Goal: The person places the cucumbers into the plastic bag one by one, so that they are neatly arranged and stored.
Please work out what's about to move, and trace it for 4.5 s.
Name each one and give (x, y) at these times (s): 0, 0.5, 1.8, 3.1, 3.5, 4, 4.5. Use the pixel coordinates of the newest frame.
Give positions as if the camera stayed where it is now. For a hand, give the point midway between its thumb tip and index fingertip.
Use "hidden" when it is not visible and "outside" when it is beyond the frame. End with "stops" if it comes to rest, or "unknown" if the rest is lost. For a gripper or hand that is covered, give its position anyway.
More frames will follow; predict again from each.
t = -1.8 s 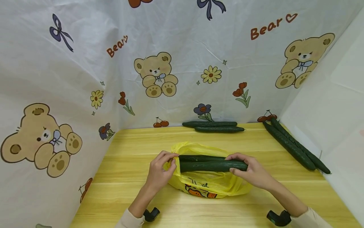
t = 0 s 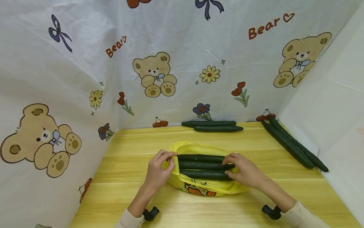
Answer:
dark green cucumber: (288, 145) (288, 145) (287, 144) (285, 140) stops
left hand: (177, 158) (177, 159) (178, 171) (178, 167) stops
right hand: (227, 170) (245, 164) (305, 158) (305, 153) (304, 148) (303, 146) (306, 144)

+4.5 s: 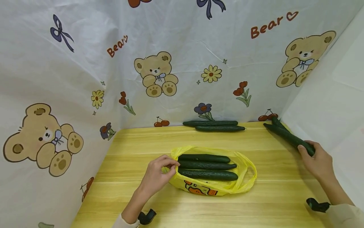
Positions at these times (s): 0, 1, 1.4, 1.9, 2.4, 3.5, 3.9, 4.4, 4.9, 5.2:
dark green cucumber: (289, 137) (288, 136) (286, 135) (278, 142) (270, 145) (253, 160) (234, 165) (213, 169) (205, 173) (200, 174)
right hand: (308, 144) (307, 143) (305, 143) (299, 148) (291, 150) (277, 161) (258, 164) (234, 167) (217, 171) (210, 172)

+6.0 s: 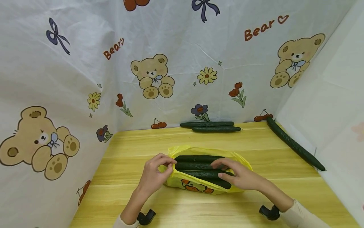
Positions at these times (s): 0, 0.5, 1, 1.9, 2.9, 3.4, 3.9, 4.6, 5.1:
right hand: (218, 170) (233, 164) (249, 157) (289, 149) (304, 151) (306, 150) (308, 150) (313, 153) (310, 153)

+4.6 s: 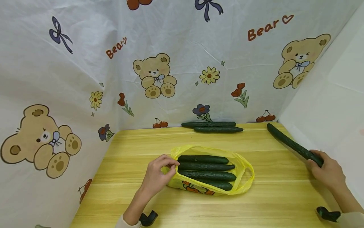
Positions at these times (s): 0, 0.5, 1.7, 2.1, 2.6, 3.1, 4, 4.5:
long curved dark green cucumber: (297, 148) (295, 147) (269, 150) (262, 154) (256, 156) (239, 163) (214, 159) (206, 158)
right hand: (316, 155) (313, 155) (290, 156) (287, 160) (282, 160) (264, 163) (233, 158) (221, 157)

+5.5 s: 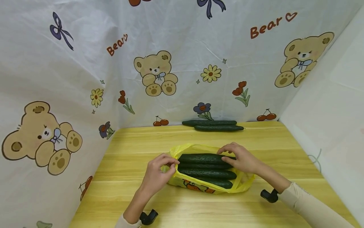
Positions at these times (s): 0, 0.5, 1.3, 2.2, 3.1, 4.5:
dark green cucumber: (219, 128) (219, 128) (219, 128) (220, 127) (220, 127) (228, 128)
right hand: (222, 157) (224, 152) (240, 131) (238, 128) (235, 127) (246, 126)

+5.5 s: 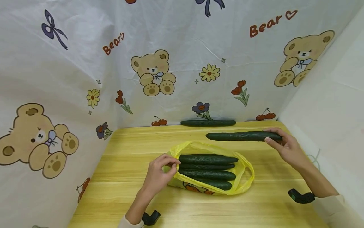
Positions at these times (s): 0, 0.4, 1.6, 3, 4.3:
dark green cucumber: (243, 136) (242, 146) (207, 162) (205, 167) (207, 167)
right hand: (268, 136) (269, 145) (225, 157) (221, 156) (232, 136)

